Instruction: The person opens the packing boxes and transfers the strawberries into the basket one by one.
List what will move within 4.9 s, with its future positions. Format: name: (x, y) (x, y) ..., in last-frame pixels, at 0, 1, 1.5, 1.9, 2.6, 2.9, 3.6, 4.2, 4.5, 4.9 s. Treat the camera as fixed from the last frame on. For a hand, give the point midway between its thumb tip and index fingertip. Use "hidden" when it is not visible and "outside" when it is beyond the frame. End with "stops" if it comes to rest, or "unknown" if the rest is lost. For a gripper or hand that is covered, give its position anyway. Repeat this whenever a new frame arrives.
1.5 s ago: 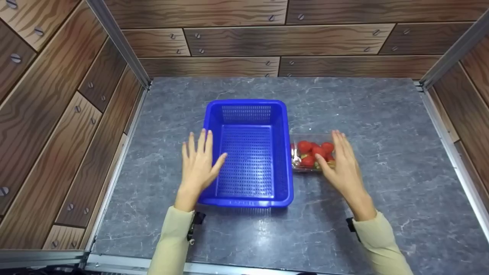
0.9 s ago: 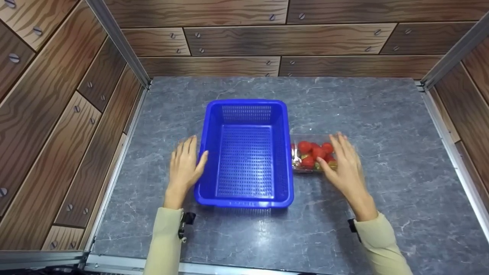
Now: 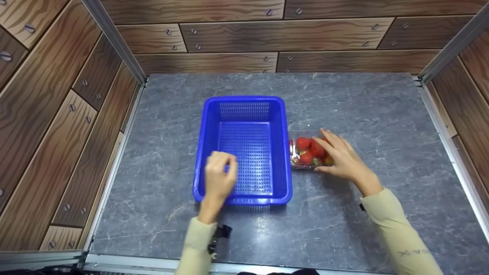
left hand: (241, 163) (326, 185) (314, 176) (314, 172) (315, 169) (315, 167) (313, 167) (314, 168) stops
right hand: (320, 158) (317, 154) (317, 155) (315, 155) (313, 153) (312, 153) (310, 152) (312, 149) (316, 145) (317, 136)

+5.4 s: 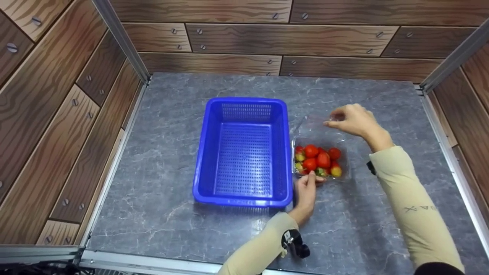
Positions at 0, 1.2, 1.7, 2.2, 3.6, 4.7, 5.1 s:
left hand: (322, 177) (325, 179) (332, 189) (342, 211) (217, 142) (206, 151) (207, 149)
right hand: (331, 126) (346, 136) (344, 139) (345, 140) (338, 134) (318, 157) (315, 157)

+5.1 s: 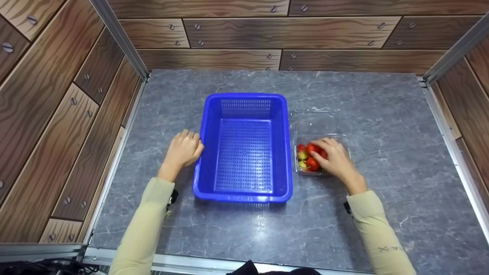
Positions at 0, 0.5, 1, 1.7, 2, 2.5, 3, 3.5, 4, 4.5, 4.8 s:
red strawberry: (313, 149) (312, 149) (313, 148) (306, 135) (293, 132) (269, 132) (246, 127) (237, 126) (240, 138) stops
right hand: (316, 152) (314, 152) (315, 151) (307, 139) (294, 135) (271, 135) (249, 131) (244, 131) (247, 143) stops

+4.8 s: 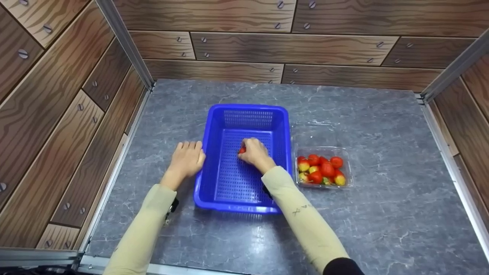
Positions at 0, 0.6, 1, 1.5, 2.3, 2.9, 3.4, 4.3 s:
red strawberry: (242, 151) (247, 155) (251, 157) stops
right hand: (249, 156) (245, 149) (251, 141) (276, 131) (322, 148) (329, 167) (330, 168) (329, 164)

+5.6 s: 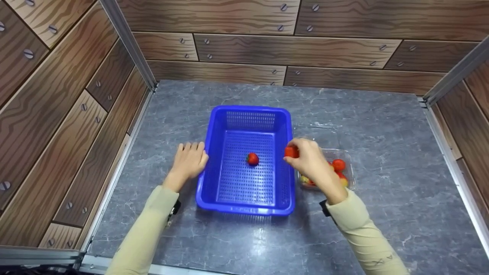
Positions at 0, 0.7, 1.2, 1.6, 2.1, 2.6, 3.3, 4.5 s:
red strawberry: (291, 152) (267, 175) (262, 188) (261, 191) (260, 190) (264, 188) (269, 187) (269, 187)
right hand: (292, 156) (270, 182) (269, 194) (269, 194) (269, 190) (265, 184) (279, 159) (326, 165)

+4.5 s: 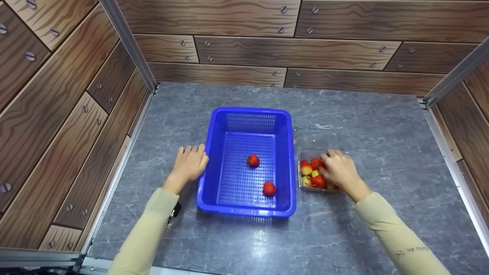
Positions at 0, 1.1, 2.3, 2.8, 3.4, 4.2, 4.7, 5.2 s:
red strawberry with a pale top: (323, 166) (323, 167) (326, 165) hidden hidden (251, 150) hidden hidden
right hand: (326, 166) (330, 170) (331, 164) (322, 150) (297, 139) (254, 144) (239, 162) (238, 172)

